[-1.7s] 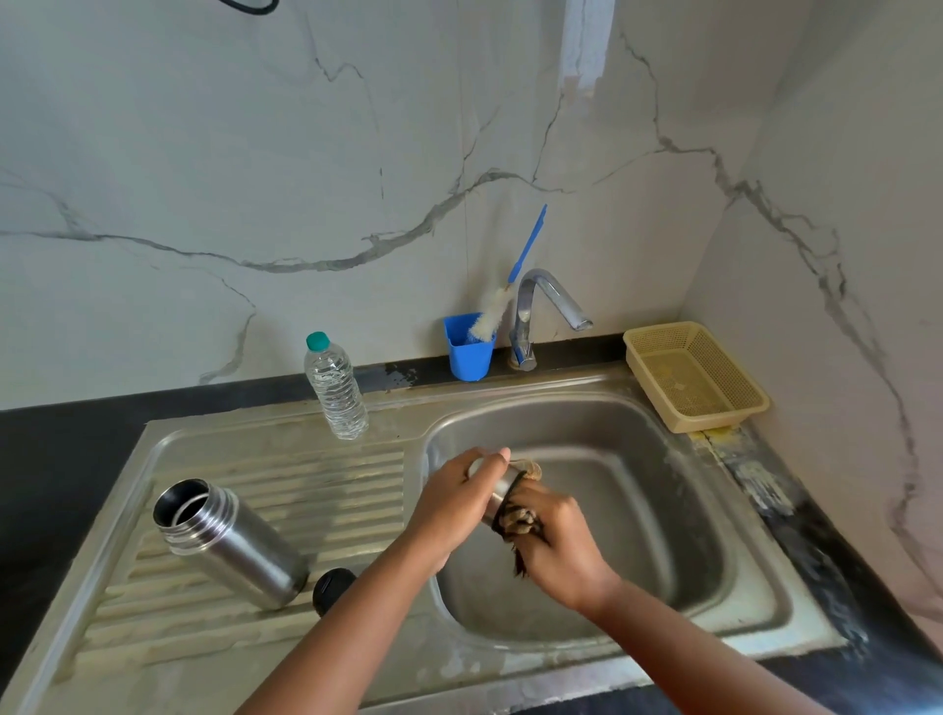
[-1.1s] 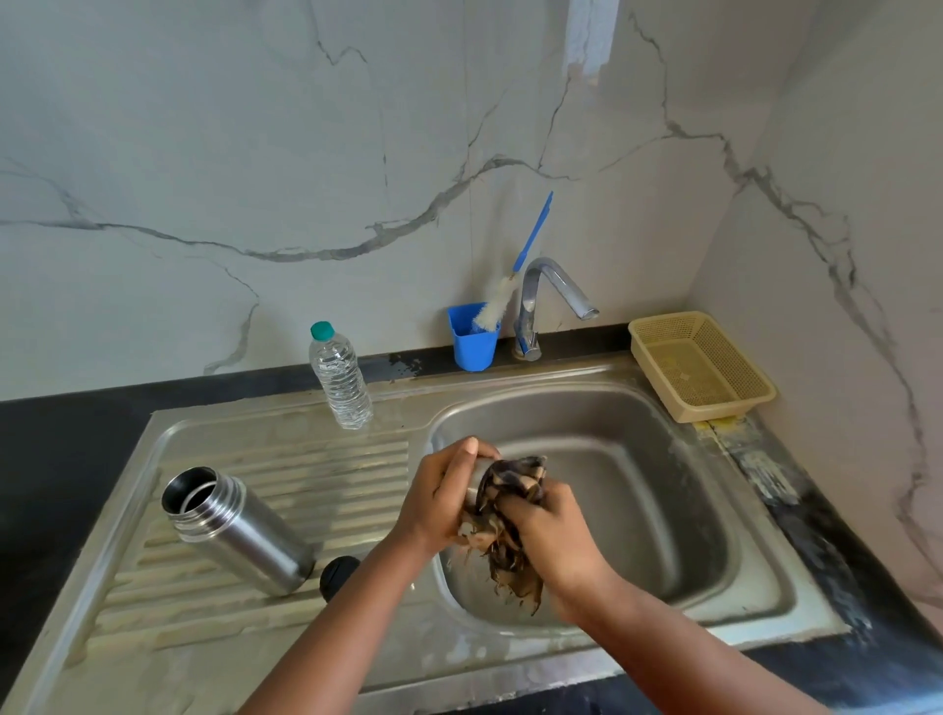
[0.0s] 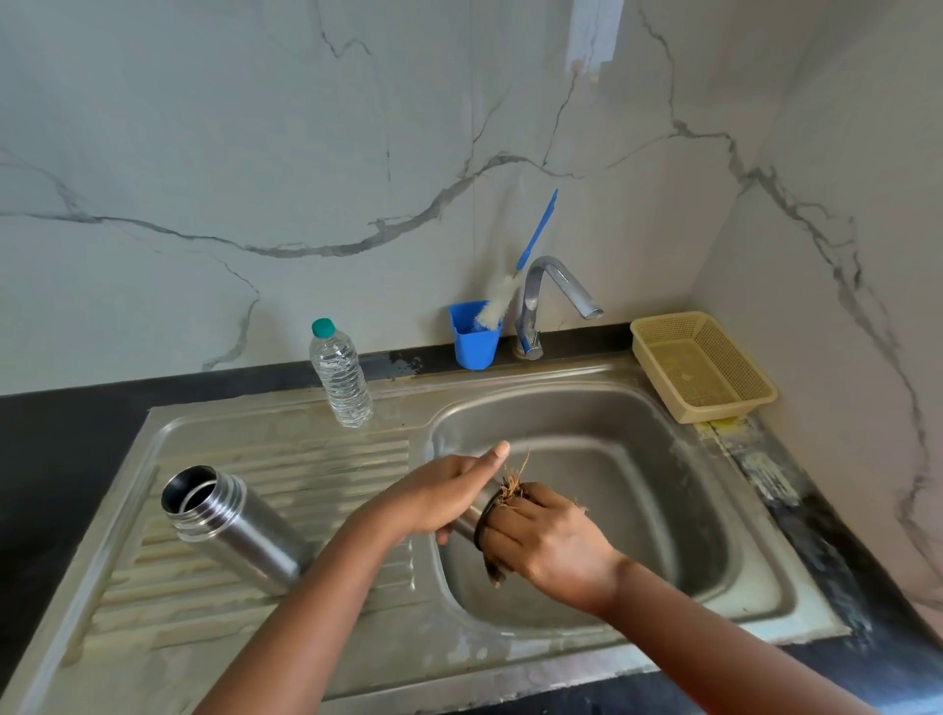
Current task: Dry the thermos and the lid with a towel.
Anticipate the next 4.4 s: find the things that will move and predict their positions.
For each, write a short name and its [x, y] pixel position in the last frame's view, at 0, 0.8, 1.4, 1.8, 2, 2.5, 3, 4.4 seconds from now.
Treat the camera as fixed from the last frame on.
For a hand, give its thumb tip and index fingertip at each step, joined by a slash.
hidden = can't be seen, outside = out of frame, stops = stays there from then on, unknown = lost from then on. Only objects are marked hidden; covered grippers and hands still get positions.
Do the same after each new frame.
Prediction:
striped brown towel: [504, 516] [516, 504] [569, 516] [534, 482] [549, 469] [587, 519] [637, 509] [692, 365]
steel thermos cup lid: [476, 515] [471, 531] [505, 479] [536, 476] [551, 474] [588, 471] [596, 498] [596, 432]
left hand: [509, 442]/[510, 470] [495, 455]/[480, 523] [502, 454]/[486, 488] [510, 477]/[537, 471] [531, 482]/[555, 478] [568, 496]/[586, 491] [582, 534]/[595, 523] [567, 439]/[582, 440]
right hand: [501, 519]/[494, 534] [504, 526]/[484, 532] [576, 508]/[563, 490] [516, 552]/[504, 476] [527, 494]/[523, 439] [604, 437]/[561, 453] [620, 482]/[604, 481] [685, 372]/[684, 381]

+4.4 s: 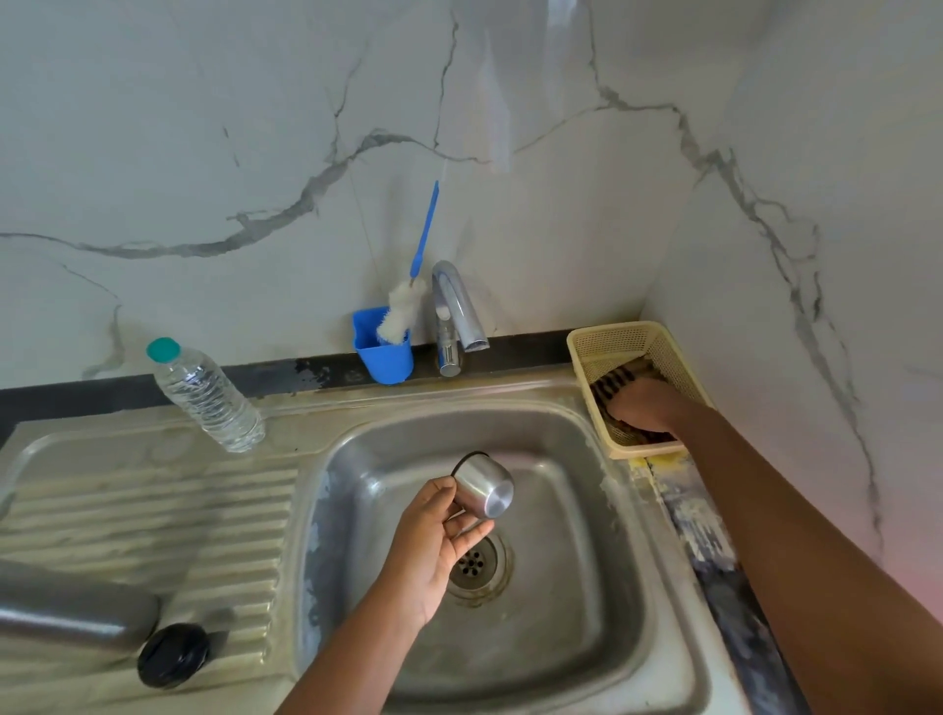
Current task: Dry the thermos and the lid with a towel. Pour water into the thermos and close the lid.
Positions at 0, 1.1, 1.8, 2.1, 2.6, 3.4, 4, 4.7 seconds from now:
steel thermos cup lid: [483, 485] [214, 559] [217, 570] stops
clear plastic water bottle: [211, 398] [211, 398] [211, 398] [205, 398] [214, 418] [205, 693] [198, 706] [194, 713]
teal bottle cap: [164, 349] [164, 349] [164, 349] [159, 348] [181, 388] outside outside outside
left hand: [453, 490]/[465, 495] [144, 640]/[145, 600] [147, 563]/[147, 532] [164, 459]/[134, 414] [201, 436]/[162, 408] outside/[151, 664] outside/[136, 704] outside/[139, 701]
right hand: [618, 400]/[617, 410] [226, 566]/[198, 527] [182, 510]/[175, 467] [171, 395]/[146, 339] [180, 408]/[154, 383] outside/[26, 714] outside outside

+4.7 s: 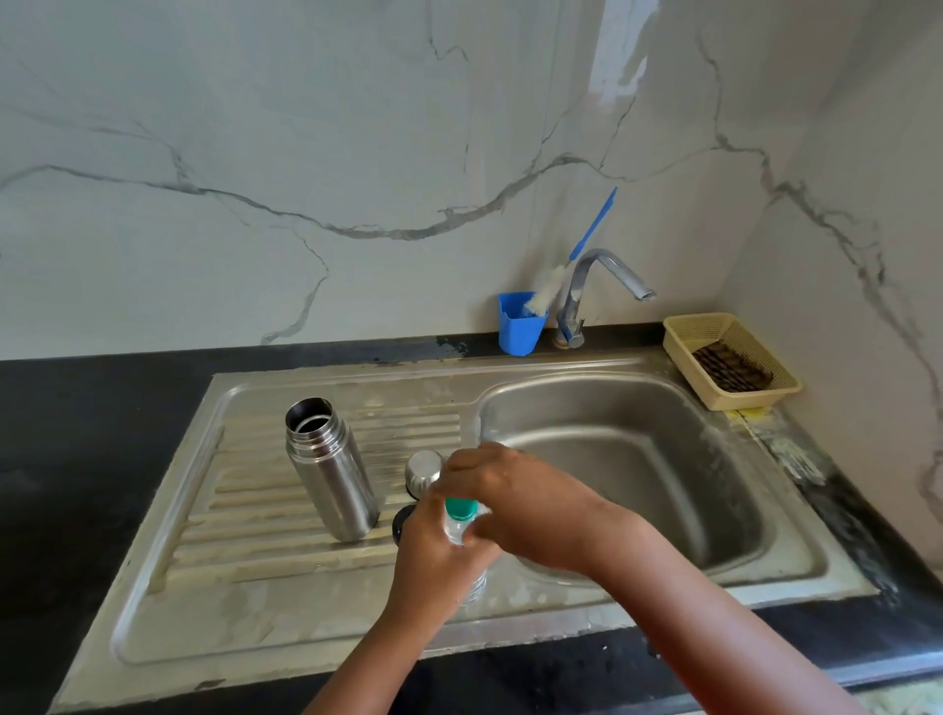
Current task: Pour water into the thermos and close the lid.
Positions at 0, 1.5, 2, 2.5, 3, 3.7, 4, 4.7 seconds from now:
steel thermos body: [333, 472] [333, 472] [333, 472] [333, 472] [312, 513] [320, 569] stops
clear plastic water bottle: [466, 548] [439, 545] [444, 540] [440, 554] [440, 554] [440, 554] [440, 554] [437, 544]
teal bottle cap: [461, 507] [484, 589] stops
left hand: [507, 533]/[485, 495] [471, 527]/[448, 505] [489, 541]/[444, 485] [336, 467]/[262, 422] [332, 515]/[283, 458] [343, 577]/[287, 513] [350, 575]/[292, 508] [357, 566]/[296, 507]
right hand: [469, 521]/[419, 486] [490, 599]/[485, 571] [487, 521]/[476, 510] [312, 474]/[298, 370] [290, 487]/[271, 451] [284, 561]/[263, 480] [420, 505]/[415, 412] [420, 585]/[430, 501]

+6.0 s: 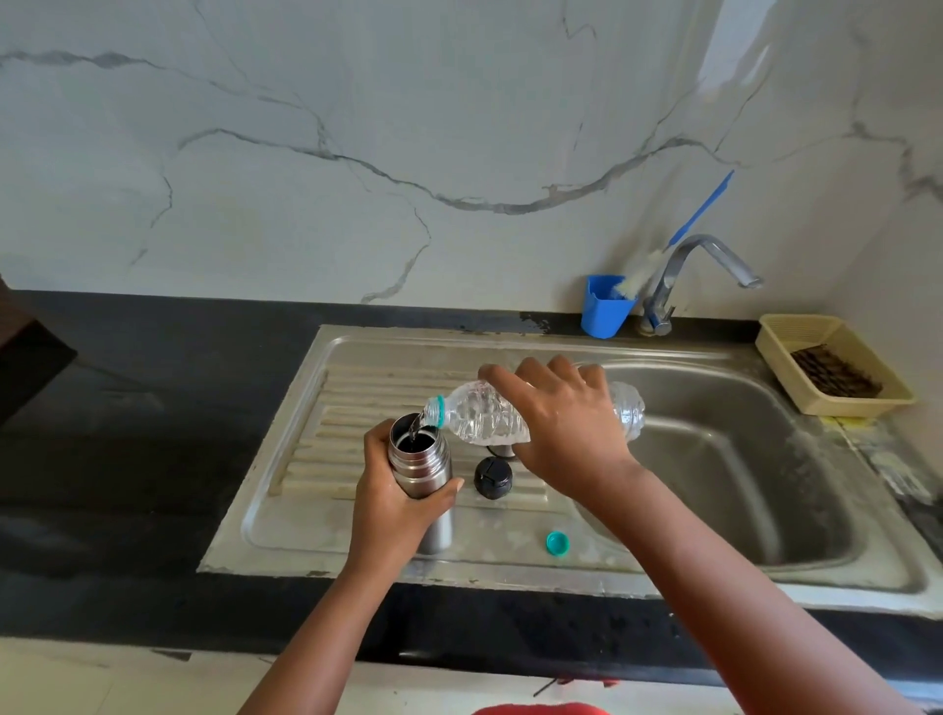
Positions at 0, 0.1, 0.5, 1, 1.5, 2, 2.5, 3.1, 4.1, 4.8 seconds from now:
clear plastic water bottle: [533, 411] [535, 410] [543, 399] [554, 382] [555, 374] [556, 372] [560, 366] [561, 362] [562, 353] [558, 337]
right hand: [527, 440]/[492, 371] [535, 438]/[496, 369] [542, 432]/[504, 361] [567, 403]/[511, 339] [571, 395]/[510, 336] [569, 390]/[509, 333] [573, 389]/[513, 331] [577, 382]/[513, 328] [580, 370]/[513, 319] [581, 347]/[508, 308]

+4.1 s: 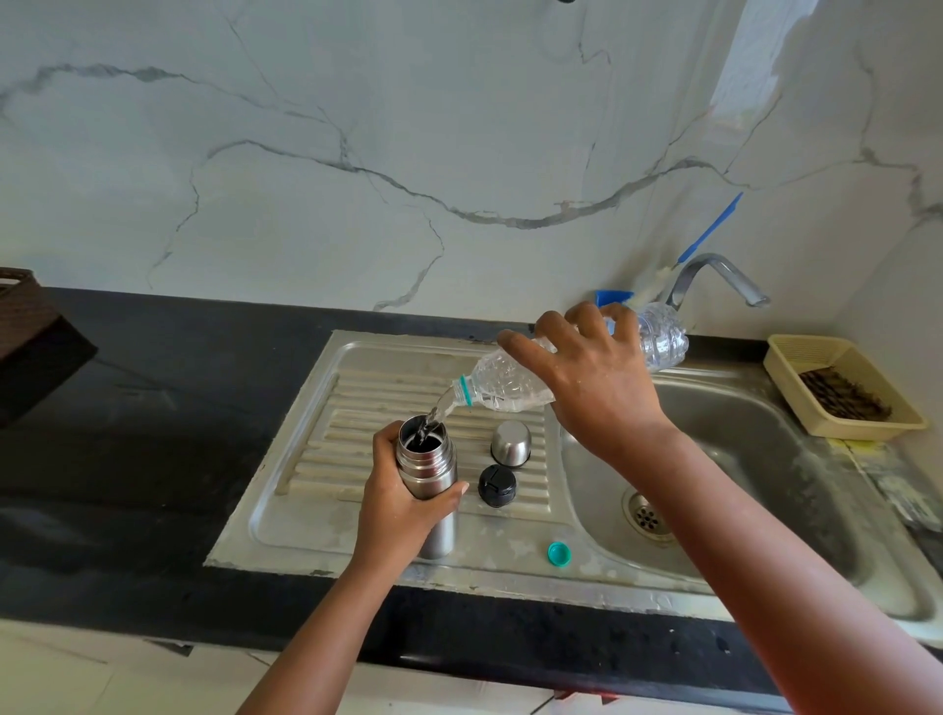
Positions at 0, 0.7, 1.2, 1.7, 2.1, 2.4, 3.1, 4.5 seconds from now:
clear plastic water bottle: [569, 363] [565, 346] [556, 331] [505, 329] [515, 357] [510, 443] [518, 500] [524, 501]
teal bottle cap: [558, 554] [558, 554] [558, 554] [558, 554] [558, 554] [558, 554] hidden [575, 519]
left hand: [465, 494]/[422, 431] [466, 493]/[422, 430] [466, 491]/[422, 428] [466, 493]/[422, 430] [468, 494]/[420, 431] [471, 495]/[422, 432] [467, 502]/[412, 426] [567, 513]/[500, 444]
right hand: [586, 381]/[522, 328] [587, 357]/[517, 317] [572, 325]/[506, 305] [487, 324]/[444, 331] [520, 358]/[460, 337] [486, 476]/[509, 406] [486, 537]/[521, 456] [560, 524]/[551, 496]

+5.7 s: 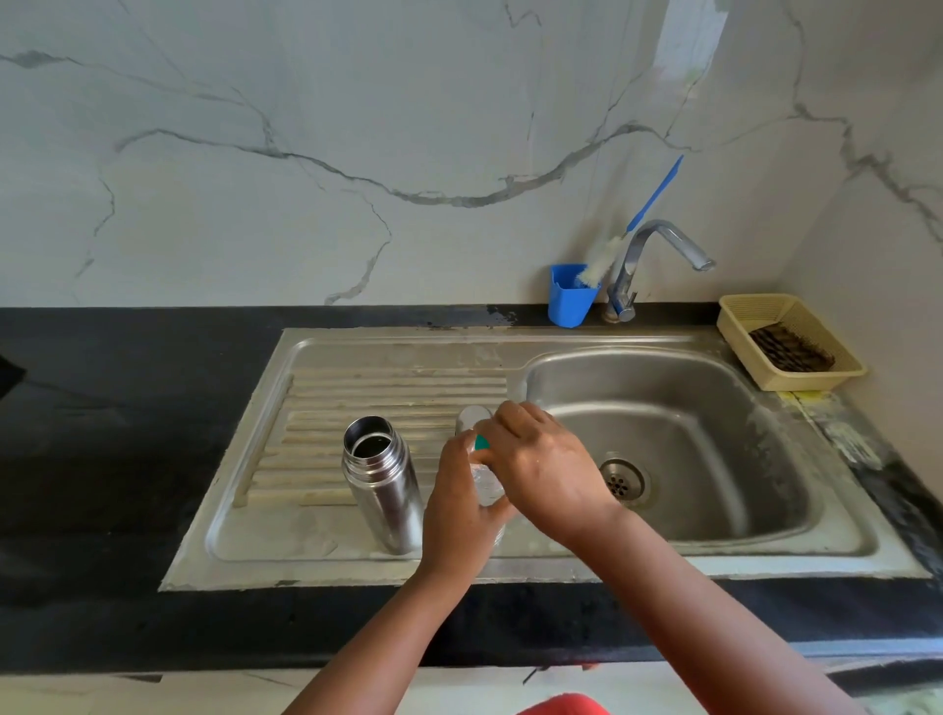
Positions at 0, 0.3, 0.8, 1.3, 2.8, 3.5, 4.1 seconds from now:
clear plastic water bottle: [486, 486] [488, 489] [489, 491] [497, 496] [431, 308] stops
teal bottle cap: [482, 442] [484, 448] [486, 449] [499, 449] [428, 263] stops
left hand: [525, 484]/[485, 430] [521, 487]/[483, 434] [521, 491]/[488, 436] [513, 530]/[472, 443] [439, 337]/[409, 306] [466, 358]/[442, 316] [484, 482]/[442, 442]
right hand: [494, 441]/[483, 442] [490, 459]/[482, 441] [460, 444]/[496, 445] [476, 517]/[499, 452] [431, 312]/[441, 280] [471, 358]/[463, 335] [477, 481]/[451, 434]

